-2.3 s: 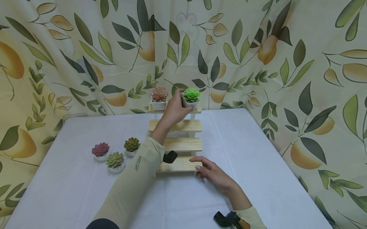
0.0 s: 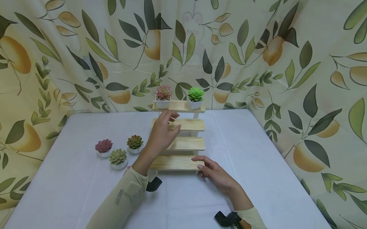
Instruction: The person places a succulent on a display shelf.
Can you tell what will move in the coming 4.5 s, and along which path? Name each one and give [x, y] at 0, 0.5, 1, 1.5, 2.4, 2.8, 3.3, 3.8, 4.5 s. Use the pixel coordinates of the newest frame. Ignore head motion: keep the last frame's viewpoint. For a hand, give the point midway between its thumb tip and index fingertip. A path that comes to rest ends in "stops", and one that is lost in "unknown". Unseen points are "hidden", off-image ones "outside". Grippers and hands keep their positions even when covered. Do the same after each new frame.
left hand: [186, 121] [174, 127] [164, 128] [154, 134] [139, 145] [133, 148] [129, 149] [130, 152] [127, 156]

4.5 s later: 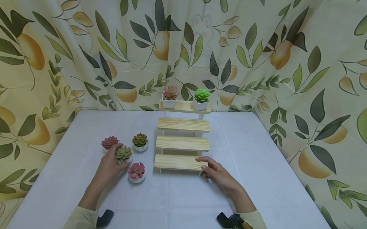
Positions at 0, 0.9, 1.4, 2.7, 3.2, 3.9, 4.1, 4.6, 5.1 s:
pale green succulent in round white pot: [124, 155] [124, 155] [123, 154] [126, 150] [133, 147] [144, 140] [146, 139] [150, 134] [156, 128]
left hand: [132, 154] [133, 154] [132, 154] [137, 148] [143, 146] [154, 139] [155, 138] [160, 133] [164, 128]

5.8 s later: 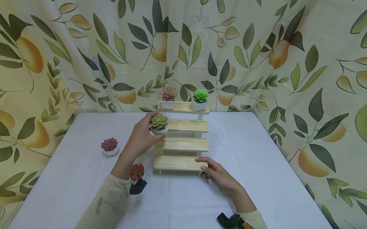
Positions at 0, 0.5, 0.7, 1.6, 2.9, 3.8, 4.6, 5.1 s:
pale green succulent in round white pot: [159, 124] [164, 121] [165, 120] [167, 119] stops
left hand: [169, 123] [173, 121] [175, 120] [177, 118] [177, 117] [168, 122] [161, 130] [153, 133]

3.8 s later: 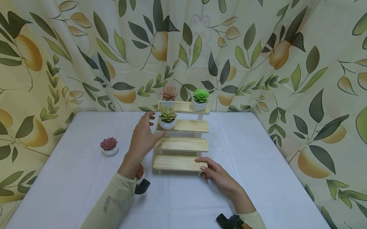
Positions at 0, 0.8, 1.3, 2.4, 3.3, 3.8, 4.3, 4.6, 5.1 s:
left hand: [168, 122] [161, 130] [153, 133] [143, 140] [146, 141] [148, 141] stops

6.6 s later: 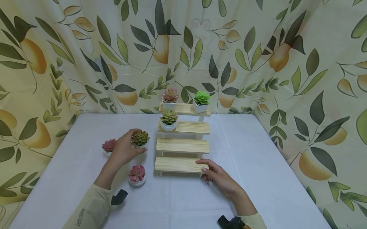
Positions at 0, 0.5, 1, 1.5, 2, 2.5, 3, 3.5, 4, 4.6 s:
dark green red-tipped succulent in round white pot: [140, 139] [143, 139] [148, 139] [153, 140] [159, 140] [167, 139] [175, 139] [182, 139] [187, 136] [193, 132]
left hand: [150, 140] [153, 139] [158, 140] [164, 140] [170, 141] [177, 140] [185, 139] [192, 139] [197, 136] [203, 133]

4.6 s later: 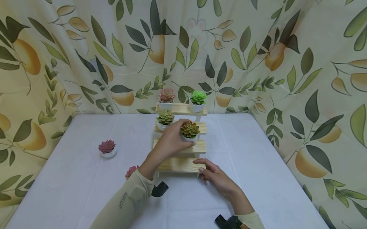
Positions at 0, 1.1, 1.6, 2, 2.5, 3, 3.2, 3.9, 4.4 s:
dark green red-tipped succulent in round white pot: [190, 132] [196, 124] stops
left hand: [199, 133] [204, 124] [205, 122] [203, 121] [202, 123] [200, 123] [197, 124] [193, 133] [186, 139]

